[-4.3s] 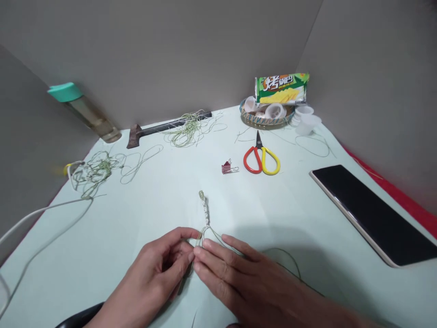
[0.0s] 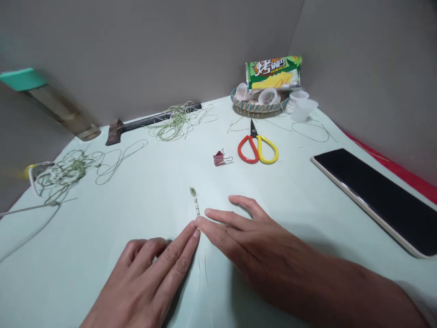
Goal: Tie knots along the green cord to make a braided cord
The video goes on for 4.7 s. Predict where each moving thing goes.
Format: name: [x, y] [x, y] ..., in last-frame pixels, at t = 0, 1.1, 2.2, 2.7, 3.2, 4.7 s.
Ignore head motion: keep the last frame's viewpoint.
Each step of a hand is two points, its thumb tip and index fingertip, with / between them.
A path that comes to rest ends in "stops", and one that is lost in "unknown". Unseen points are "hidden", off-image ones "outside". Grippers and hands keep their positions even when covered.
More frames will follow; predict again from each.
green and white braided cord with loose strands: [198, 215] [200, 223] [198, 223] [204, 227] [206, 227] [198, 235]
right hand: [230, 238]/[199, 227] outside [237, 243]/[234, 246] [231, 243]/[245, 262] [230, 244]/[247, 265] [199, 261]/[213, 253]

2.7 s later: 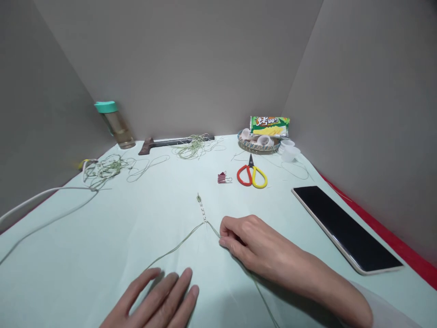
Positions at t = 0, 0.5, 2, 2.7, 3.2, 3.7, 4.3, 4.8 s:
right hand: [222, 236]/[230, 251] [221, 235]/[231, 252] [202, 229]/[209, 233] [198, 235]/[208, 248] [197, 237]/[210, 242] [198, 236]/[208, 249] [198, 234]/[210, 243] [200, 231]/[213, 238]

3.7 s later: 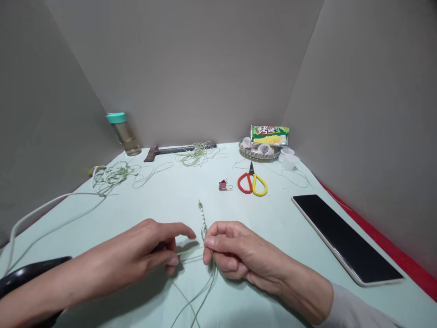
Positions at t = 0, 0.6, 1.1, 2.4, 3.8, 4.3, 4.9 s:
left hand: [181, 255]/[197, 243] [196, 225]/[202, 225] [201, 240]/[207, 243] [212, 231]/[209, 242] [203, 256]/[196, 280] [197, 247]/[192, 276] [197, 250]/[201, 271]
right hand: [200, 242]/[210, 255] [200, 240]/[212, 249] [202, 237]/[214, 244] [202, 235]/[210, 244] [199, 254]/[213, 258] [200, 251]/[217, 250] [209, 215]/[217, 228]

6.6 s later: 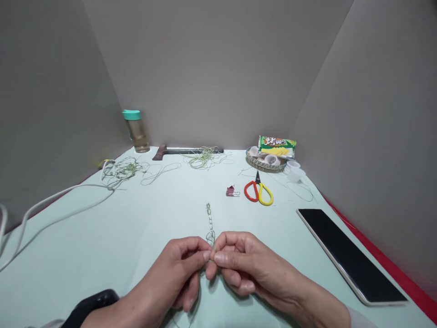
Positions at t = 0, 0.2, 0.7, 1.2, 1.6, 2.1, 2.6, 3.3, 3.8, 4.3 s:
left hand: [221, 249]/[212, 267] [217, 253]/[212, 275] [221, 263]/[217, 290] [214, 251]/[209, 254] [215, 250]/[212, 245] [211, 251]/[205, 269] [213, 237]/[206, 260] [210, 253]/[203, 280] [209, 246]/[197, 270] [212, 248]/[204, 273]
right hand: [209, 256]/[216, 260] [210, 256]/[215, 258] [208, 264]/[212, 267] [207, 256]/[210, 261] [209, 247]/[209, 263] [214, 249]/[210, 268] [208, 276]/[207, 272] [218, 257]/[223, 257] [293, 207]/[284, 207] [204, 249]/[206, 252]

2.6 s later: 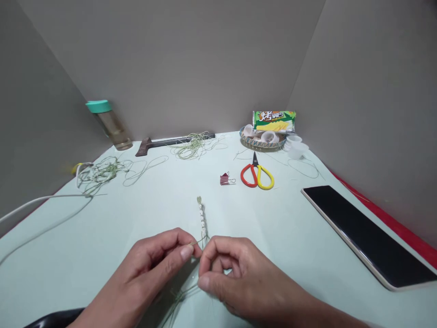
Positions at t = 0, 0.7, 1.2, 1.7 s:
green and white braided cord with loose strands: [203, 231] [198, 232] [196, 239] [199, 231]
left hand: [200, 244]/[198, 269] [202, 260]/[197, 290] [200, 251]/[190, 279] [202, 254]/[198, 282]
right hand: [201, 286]/[200, 282] [204, 275]/[213, 270] [299, 193]/[286, 193] [194, 255]/[197, 258]

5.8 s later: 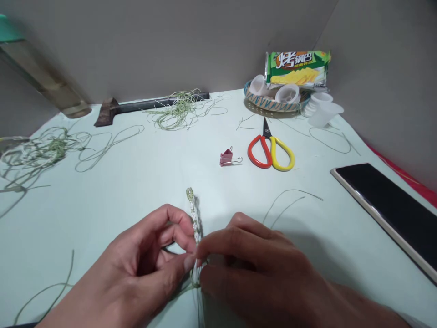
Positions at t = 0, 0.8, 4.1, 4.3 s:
green and white braided cord with loose strands: [198, 235] [199, 240] [194, 244] [195, 242]
left hand: [197, 243]/[187, 245] [195, 252]/[188, 256] unknown

